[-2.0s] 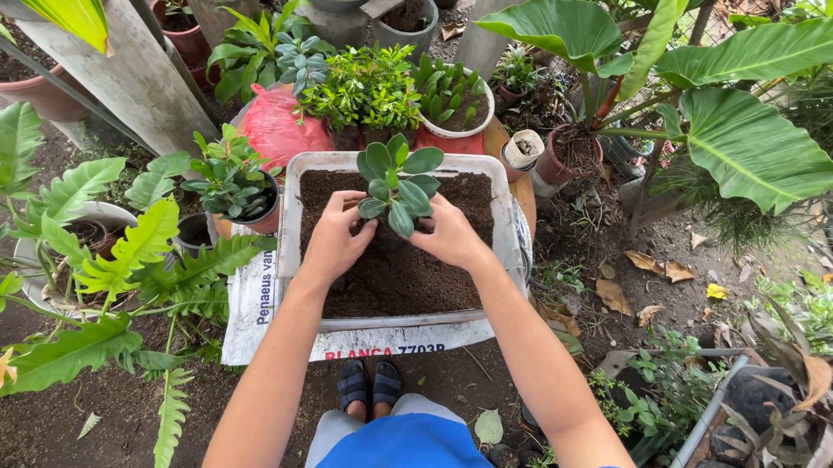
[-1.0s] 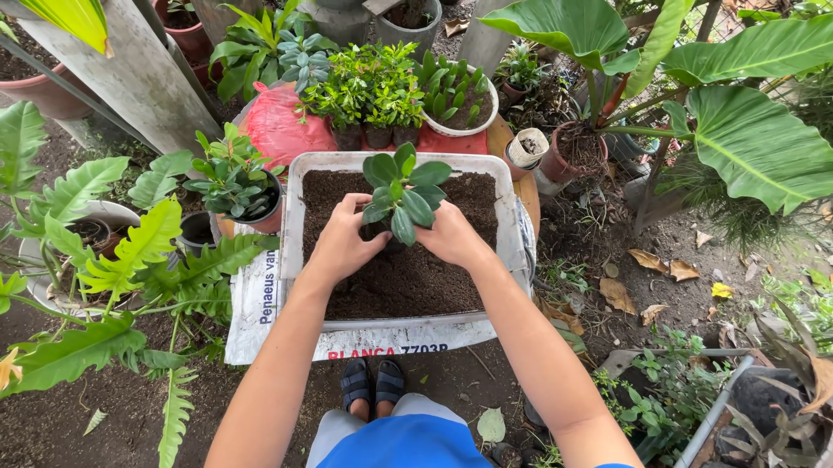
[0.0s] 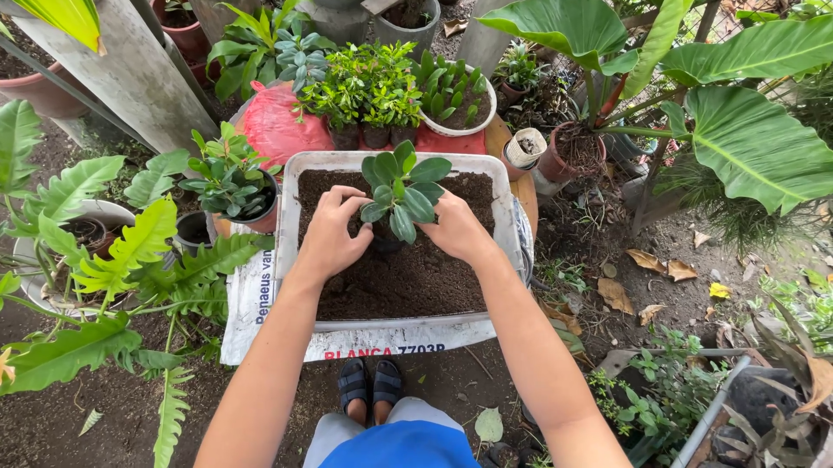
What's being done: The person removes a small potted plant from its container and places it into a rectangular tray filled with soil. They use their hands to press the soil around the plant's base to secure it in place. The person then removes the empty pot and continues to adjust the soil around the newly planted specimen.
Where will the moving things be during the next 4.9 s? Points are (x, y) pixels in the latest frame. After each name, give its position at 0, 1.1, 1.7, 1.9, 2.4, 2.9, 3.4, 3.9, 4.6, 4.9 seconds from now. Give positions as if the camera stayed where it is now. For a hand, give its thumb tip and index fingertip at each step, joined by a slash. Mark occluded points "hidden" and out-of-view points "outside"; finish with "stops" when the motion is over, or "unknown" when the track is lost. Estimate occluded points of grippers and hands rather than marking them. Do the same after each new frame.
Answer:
small broad-leaved plant in black nursery bag: (400, 199) (396, 191) (400, 193) (400, 192) (396, 186) (395, 190) (424, 173) (411, 171) (392, 172) (377, 173)
left hand: (367, 227)/(369, 204) (372, 212)/(372, 198) (339, 204)/(345, 188) (359, 220)/(369, 204) (359, 219)/(369, 191) (361, 225)/(375, 209) (383, 184)/(409, 199) (381, 181)/(411, 193) (371, 191)/(400, 192) (359, 191)/(391, 191)
right hand: (413, 221)/(405, 197) (412, 207)/(406, 187) (401, 250)/(398, 192) (385, 250)/(388, 191) (387, 248)/(394, 190) (382, 246)/(384, 195) (393, 228)/(408, 177) (387, 233)/(402, 176) (404, 240)/(430, 174) (407, 237)/(409, 183)

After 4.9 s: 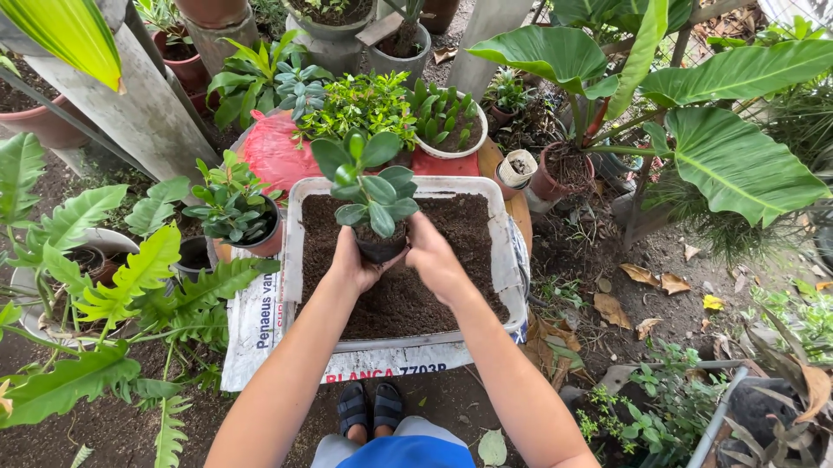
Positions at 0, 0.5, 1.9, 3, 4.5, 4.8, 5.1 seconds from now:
small broad-leaved plant in black nursery bag: (374, 195) (385, 201) (413, 183) (294, 112) (300, 125) (292, 114) (292, 114)
left hand: (356, 212)/(387, 212) (360, 205)/(393, 213) (370, 201)/(376, 210) (283, 135)/(282, 142) (308, 153)/(307, 155) (294, 147)/(300, 143) (310, 199)/(316, 190)
right hand: (404, 255)/(404, 204) (418, 208)/(397, 202) (424, 214)/(419, 209) (318, 123)/(316, 123) (302, 96)/(298, 97) (280, 91)/(278, 89) (338, 200)/(341, 201)

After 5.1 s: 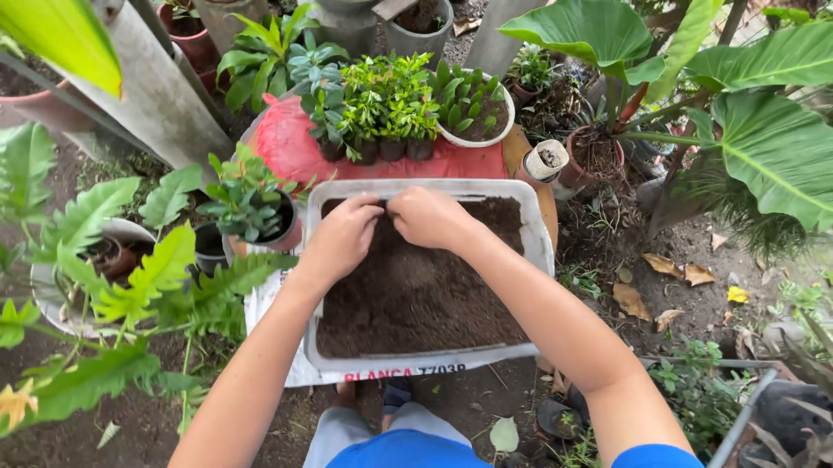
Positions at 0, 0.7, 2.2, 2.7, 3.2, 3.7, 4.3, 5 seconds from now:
black plastic nursery bag: hidden hidden hidden hidden hidden (522, 254) (492, 197) (426, 210)
left hand: (374, 221)/(380, 210) (351, 230)/(361, 215) (385, 244)/(393, 235) (416, 244)/(422, 236) (515, 261)/(522, 250) (487, 251)/(491, 245) (467, 216)/(474, 209) (405, 226)/(406, 232)
right hand: (399, 219)/(400, 219) (357, 308)/(347, 295) (444, 242)/(433, 227) (430, 257)/(439, 249) (555, 236)/(549, 232) (533, 252)/(532, 253) (528, 177)/(514, 186) (461, 214)/(476, 206)

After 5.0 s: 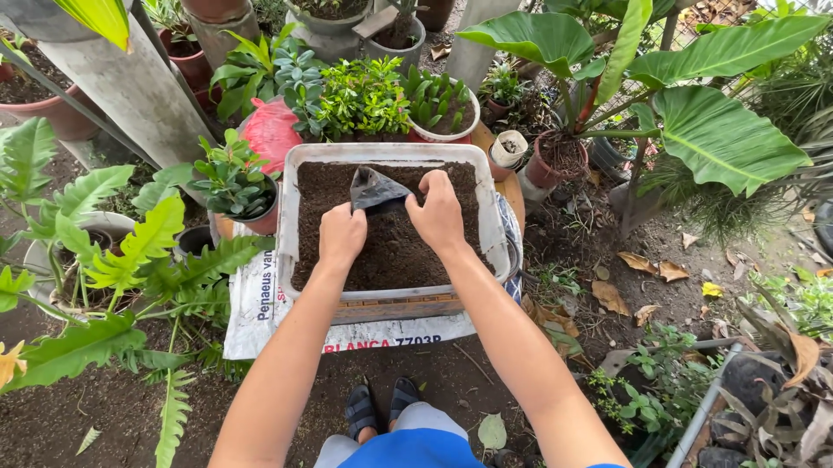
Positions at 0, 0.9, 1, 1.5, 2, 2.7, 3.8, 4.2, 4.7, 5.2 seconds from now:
black plastic nursery bag: (377, 191) (409, 166) (399, 178) (396, 199) (389, 214) (403, 209) hidden hidden (398, 245) (402, 231)
left hand: (357, 206)/(360, 214) (377, 206)/(371, 204) (374, 199)/(355, 177) (368, 205)/(372, 182) (369, 193)/(363, 181) (377, 208)/(382, 199) (362, 202)/(371, 198) (347, 201)/(354, 197) (354, 198)/(355, 202) (388, 226)/(383, 238)
right hand: (410, 195)/(424, 187) (416, 184)/(425, 195) (413, 186)/(422, 194) (390, 217)/(389, 208) (388, 247)/(384, 230) (410, 207)/(403, 216) (398, 218)/(406, 228) (377, 242)/(383, 252) (376, 208)/(396, 227) (427, 239)/(414, 217)

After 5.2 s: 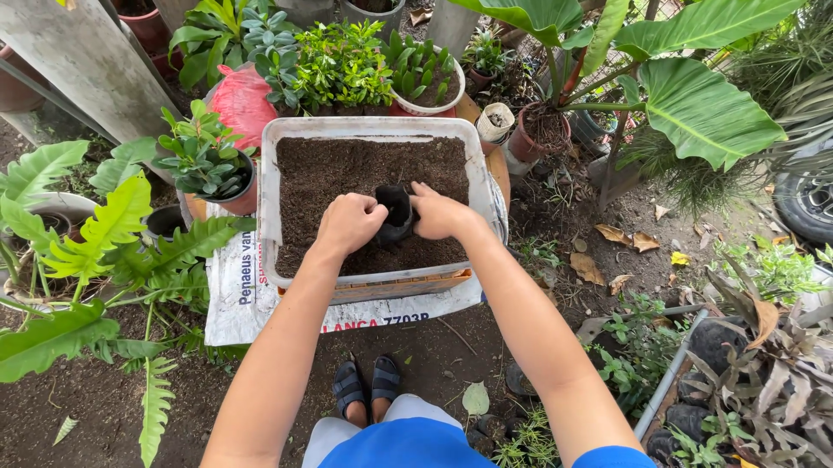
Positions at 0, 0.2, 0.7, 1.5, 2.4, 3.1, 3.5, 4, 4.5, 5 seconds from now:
left hand: (379, 209)/(373, 221) (373, 210)/(371, 218) (373, 212)/(369, 221) (370, 213)/(369, 229) (369, 209)/(362, 219) (377, 214)/(362, 218) (391, 225)/(364, 213) (369, 204)/(356, 192) (372, 216)/(370, 215) (350, 176)/(347, 197)
right hand: (418, 221)/(404, 198) (413, 249)/(406, 229) (429, 254)/(417, 234) (386, 210)/(378, 194) (422, 263)/(452, 252) (399, 272)/(389, 253) (402, 215)/(397, 205) (404, 189)/(421, 192) (407, 220)/(411, 227) (369, 228)/(372, 228)

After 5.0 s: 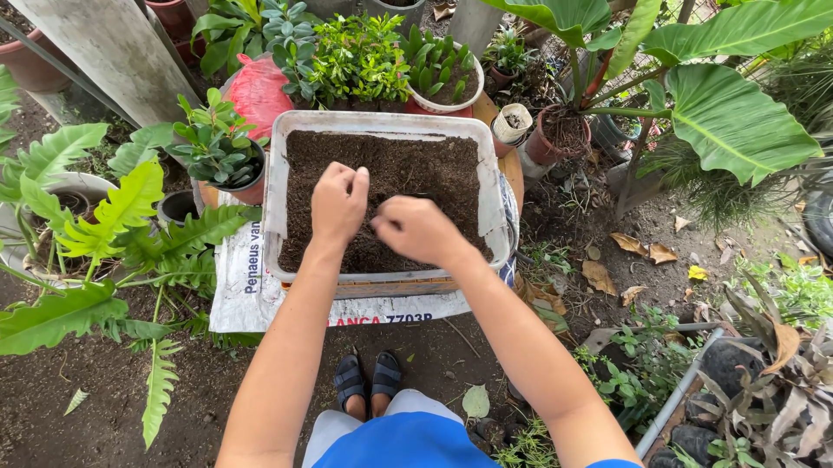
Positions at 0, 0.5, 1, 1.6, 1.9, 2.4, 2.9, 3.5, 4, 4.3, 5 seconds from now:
black plastic nursery bag: (394, 205) (394, 205) (403, 214) (410, 222) (412, 222) (414, 219) (412, 219) (413, 216) (416, 215) (410, 218) (404, 215)
left hand: (364, 169)/(360, 190) (346, 163)/(343, 184) (362, 170)/(351, 193) (395, 208)/(385, 216) (398, 214)/(382, 219) (398, 223)/(384, 224) (388, 211)/(382, 216) (367, 178)/(362, 193) (404, 214)/(383, 217) (400, 219)/(382, 217) (385, 211)/(373, 212)
right hand: (379, 222)/(383, 222) (338, 266)/(348, 250) (391, 230)/(383, 216) (410, 206)/(406, 187) (418, 209)/(410, 197) (428, 205)/(445, 212) (433, 200)/(436, 200) (371, 263)/(375, 265) (443, 260)/(434, 258) (422, 210)/(410, 194) (424, 204)/(440, 212)

